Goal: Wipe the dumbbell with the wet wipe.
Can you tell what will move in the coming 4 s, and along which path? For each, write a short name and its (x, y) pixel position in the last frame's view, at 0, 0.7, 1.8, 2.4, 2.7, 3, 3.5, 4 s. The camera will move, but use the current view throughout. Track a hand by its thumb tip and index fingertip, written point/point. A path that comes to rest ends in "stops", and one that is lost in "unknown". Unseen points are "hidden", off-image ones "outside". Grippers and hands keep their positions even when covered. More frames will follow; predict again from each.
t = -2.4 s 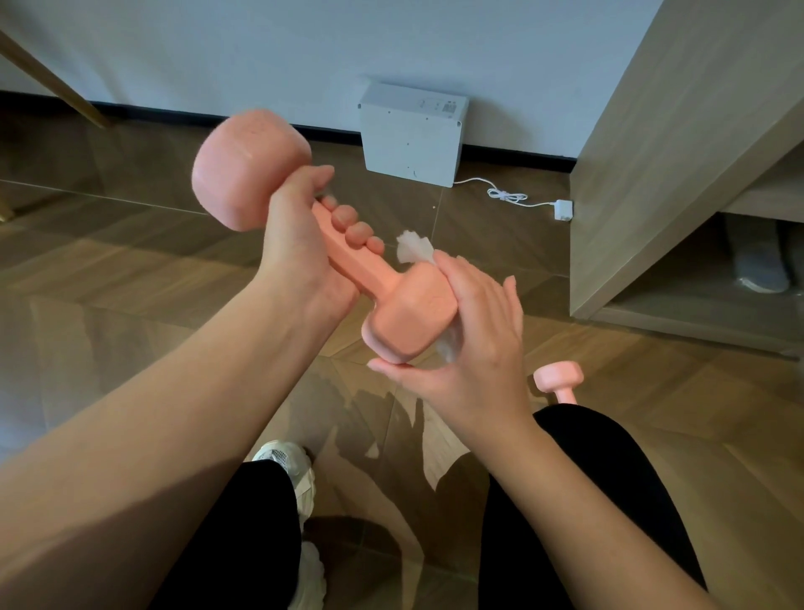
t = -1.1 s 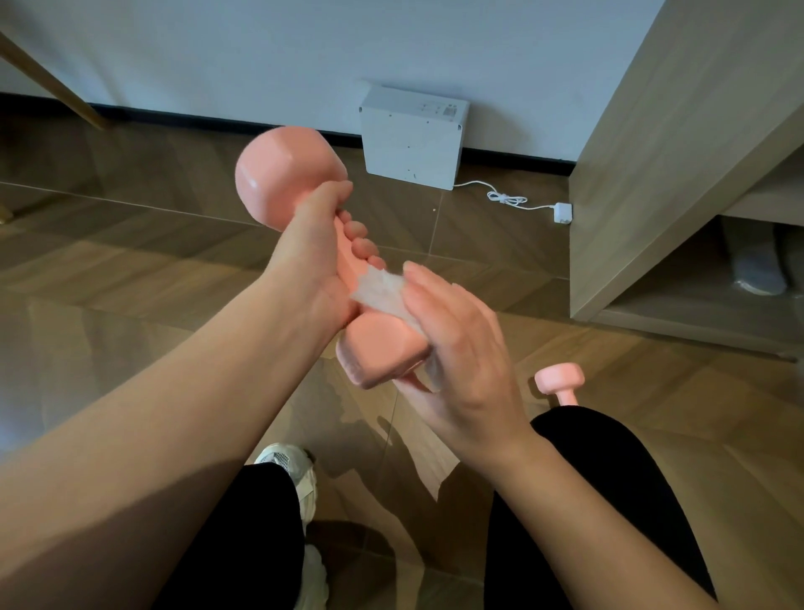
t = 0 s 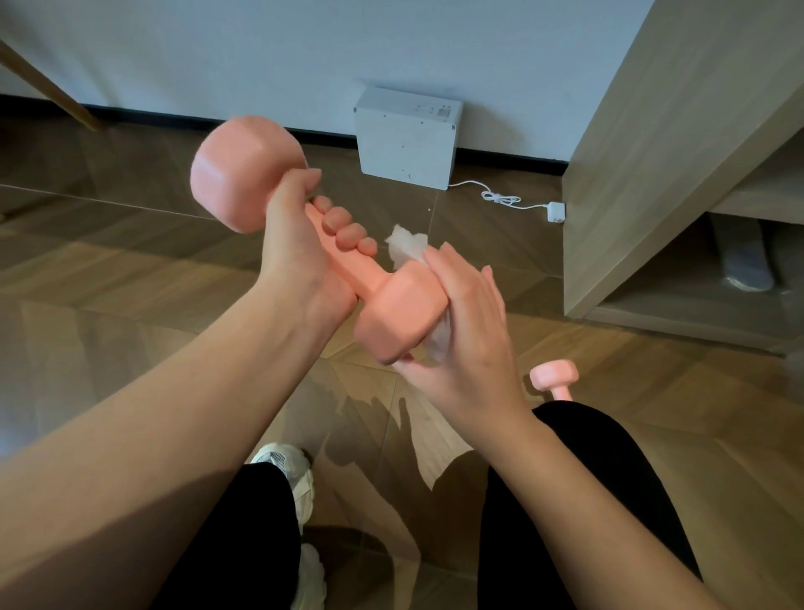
pink dumbbell: (330, 249) (341, 250) (337, 242) (339, 249) (338, 246) (340, 255) (330, 241) (333, 233)
white wet wipe: (410, 249) (474, 289) (406, 258) (400, 259) (424, 248) (401, 259) (402, 250) (414, 251)
left hand: (327, 174)/(320, 210) (346, 187)/(332, 211) (343, 177)/(325, 204) (341, 179)/(334, 208) (340, 177)/(328, 210) (345, 192)/(337, 217) (335, 175)/(320, 201) (341, 166)/(323, 195)
right hand: (373, 353)/(427, 251) (491, 283)/(480, 272) (387, 355)/(424, 256) (384, 334)/(421, 251) (374, 350)/(440, 258) (387, 340)/(422, 261) (393, 351)/(415, 247) (461, 292)/(426, 254)

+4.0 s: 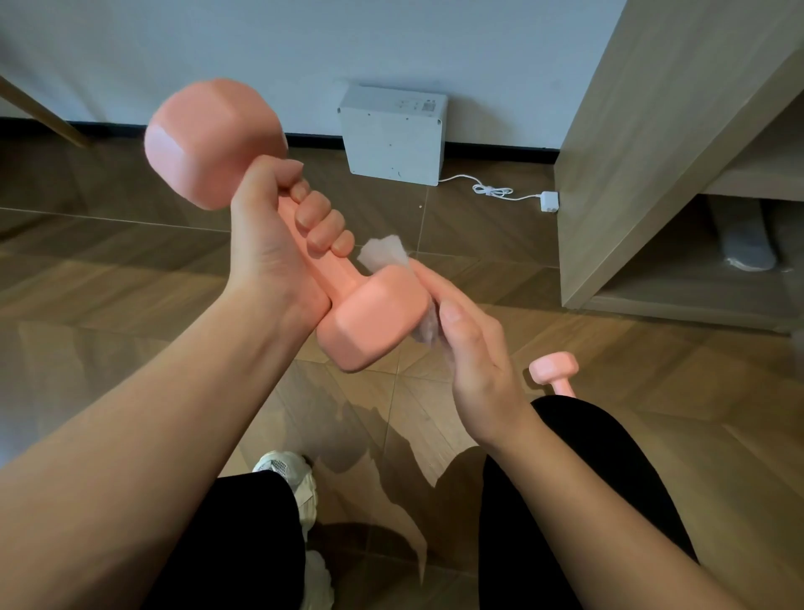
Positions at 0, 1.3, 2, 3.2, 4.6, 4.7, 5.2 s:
pink dumbbell: (305, 241) (348, 260) (345, 256) (346, 263) (357, 272) (361, 270) (332, 277)
white wet wipe: (389, 255) (398, 318) (399, 321) (381, 321) (402, 333) (410, 332) (391, 343)
left hand: (309, 172)/(289, 204) (380, 206)/(357, 225) (380, 191)/(365, 216) (385, 205)/(373, 215) (381, 222)/(376, 223) (394, 227)/(390, 222) (368, 202)/(343, 225)
right hand: (439, 295)/(403, 257) (431, 331)/(392, 312) (373, 377)/(384, 311) (379, 356)/(379, 318) (366, 393)/(384, 286) (380, 392)/(394, 284) (373, 387)/(375, 332)

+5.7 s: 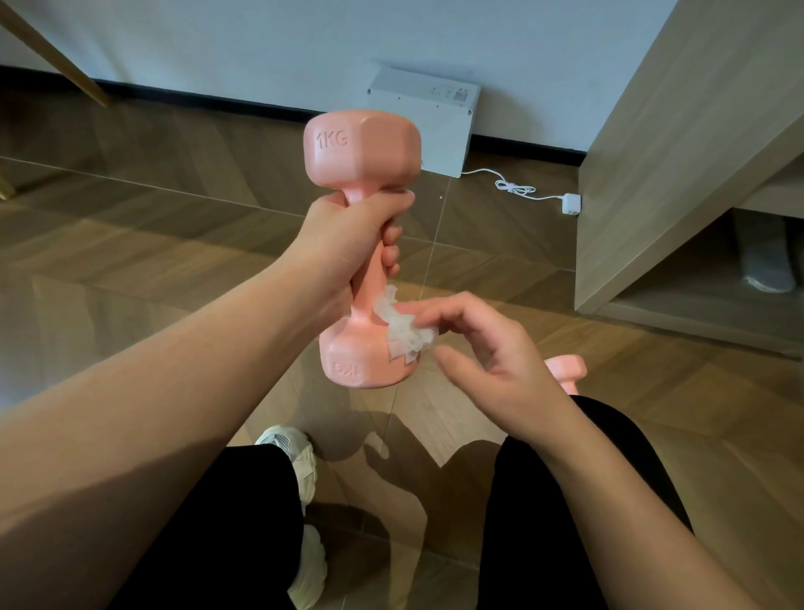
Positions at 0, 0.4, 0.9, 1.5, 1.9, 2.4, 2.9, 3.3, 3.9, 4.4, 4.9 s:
pink dumbbell: (368, 262) (384, 266) (390, 257) (382, 256) (397, 252) (379, 262) (381, 257) (375, 262) (385, 268) (412, 279) (367, 279)
white wet wipe: (402, 328) (414, 323) (427, 301) (404, 320) (414, 316) (398, 324) (420, 322) (390, 325) (404, 330) (376, 341) (467, 287)
left hand: (412, 200)/(399, 206) (429, 202)/(415, 211) (415, 198)/(415, 204) (431, 197)/(406, 215) (423, 208)/(429, 208) (426, 197)/(412, 203) (426, 181)/(397, 216) (414, 199)/(396, 214) (445, 206)/(422, 214) (475, 211)/(421, 236) (430, 222)/(426, 231)
right hand: (427, 343)/(412, 313) (431, 324)/(428, 314) (397, 386)/(421, 303) (404, 367)/(405, 319) (421, 341)/(411, 312) (376, 415)/(395, 325) (390, 389)/(412, 316) (382, 379)/(392, 323) (433, 319)/(408, 321) (429, 317)/(404, 329) (476, 289)/(478, 281)

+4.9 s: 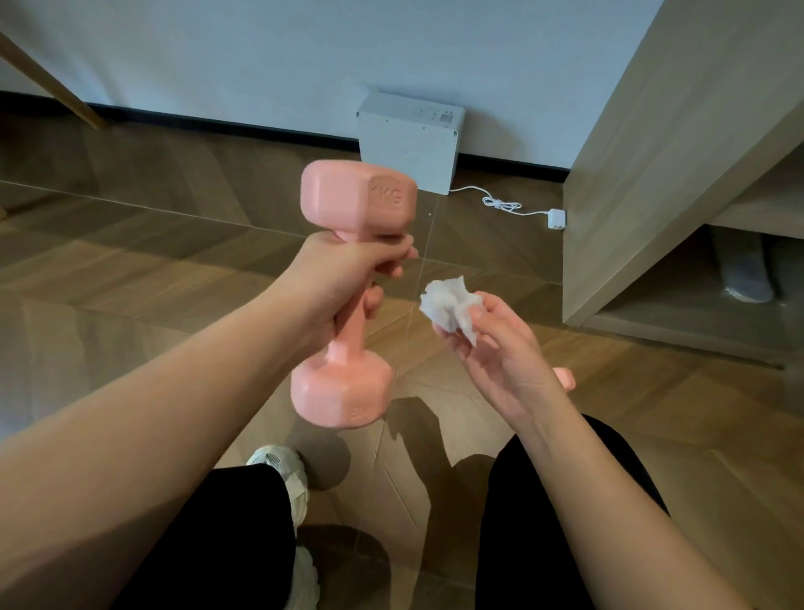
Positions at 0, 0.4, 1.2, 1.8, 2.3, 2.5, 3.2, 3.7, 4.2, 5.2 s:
pink dumbbell: (352, 302) (360, 330) (347, 318) (361, 310) (382, 322) (387, 327) (409, 330) (413, 322) (398, 351) (403, 357)
white wet wipe: (450, 307) (434, 303) (419, 310) (415, 355) (381, 367) (380, 372) (394, 377) (421, 355) (416, 377) (412, 385)
left hand: (412, 246)/(408, 255) (414, 290)/(409, 281) (403, 271)/(393, 266) (412, 248)/(408, 259) (437, 265)/(420, 272) (443, 273)/(419, 283) (434, 256)/(414, 212) (401, 274)/(389, 241) (376, 339)/(380, 276) (388, 348)/(383, 284)
right hand: (458, 309)/(460, 300) (444, 310)/(441, 292) (430, 320)/(425, 322) (435, 343)/(390, 342) (380, 372)/(373, 358) (365, 373)/(367, 370) (387, 379)/(379, 377) (399, 350)/(420, 353) (416, 388)/(406, 368) (404, 395)/(405, 382)

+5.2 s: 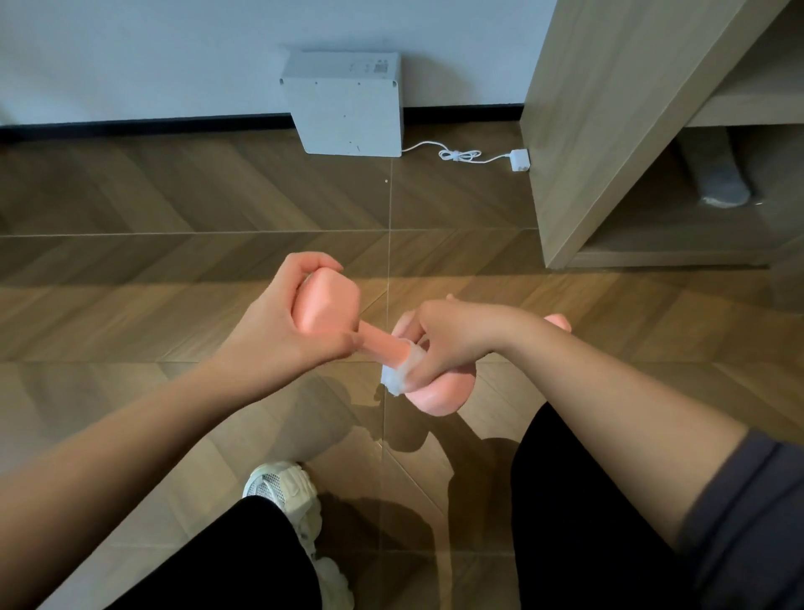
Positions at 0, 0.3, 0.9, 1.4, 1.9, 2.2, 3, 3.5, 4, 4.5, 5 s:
pink dumbbell: (384, 345) (377, 348) (379, 352) (386, 357) (359, 349) (364, 347) (368, 327) (388, 331) (395, 337) (400, 342) (414, 345)
white wet wipe: (402, 371) (391, 374) (393, 373) (393, 380) (393, 362) (393, 373) (391, 342) (406, 343) (404, 352) (403, 356) (403, 364)
left hand: (363, 340)/(342, 266) (358, 352)/(346, 265) (355, 343)/(335, 279) (369, 355)/(353, 282) (337, 329)/(311, 288) (343, 331)/(316, 283) (341, 297)/(313, 293) (353, 334)/(338, 314) (359, 326)/(354, 352) (370, 340)/(346, 337) (377, 359)/(353, 325)
right hand: (396, 385)/(394, 369) (393, 383)/(384, 367) (381, 387)/(393, 372) (399, 391)/(409, 383) (402, 397)/(400, 365) (394, 359)/(378, 335) (390, 340)/(401, 340) (405, 341)/(421, 344) (401, 343)/(417, 341) (395, 356)/(413, 348) (405, 358)/(410, 354)

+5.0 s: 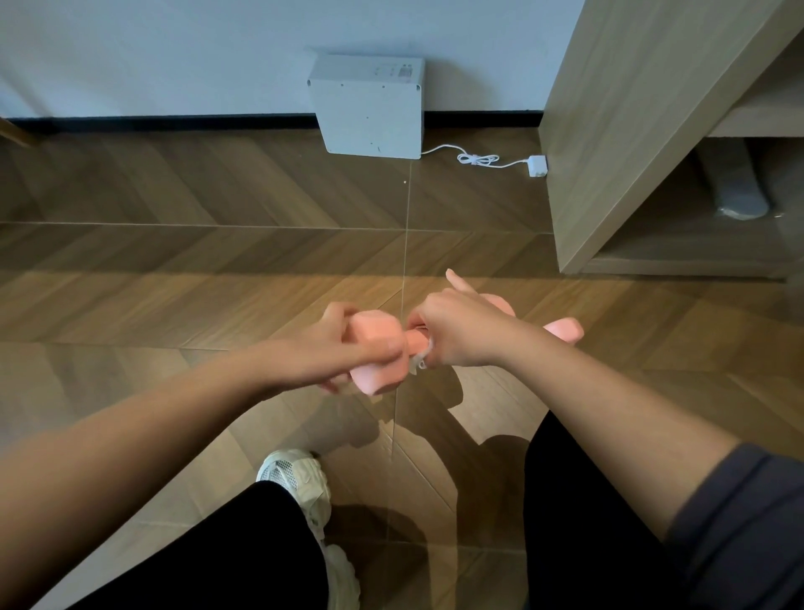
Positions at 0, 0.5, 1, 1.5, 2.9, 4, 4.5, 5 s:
pink dumbbell: (433, 337) (427, 340) (426, 364) (429, 355) (442, 348) (431, 352) (440, 295) (448, 277)
white wet wipe: (421, 356) (419, 354) (427, 382) (426, 364) (420, 382) (405, 365) (455, 268) (467, 257)
left hand: (401, 346)/(375, 316) (388, 354)/(381, 305) (379, 373)/(382, 315) (393, 400)/(385, 310) (412, 404)/(394, 301) (357, 272)/(361, 285) (401, 320)/(417, 334) (400, 289)/(401, 301)
right hand: (423, 350)/(428, 346) (416, 360)/(402, 332) (427, 387)/(436, 378) (416, 367)/(443, 365) (397, 358)/(413, 358) (376, 348)/(381, 337) (422, 256)/(440, 256) (446, 239)/(460, 239)

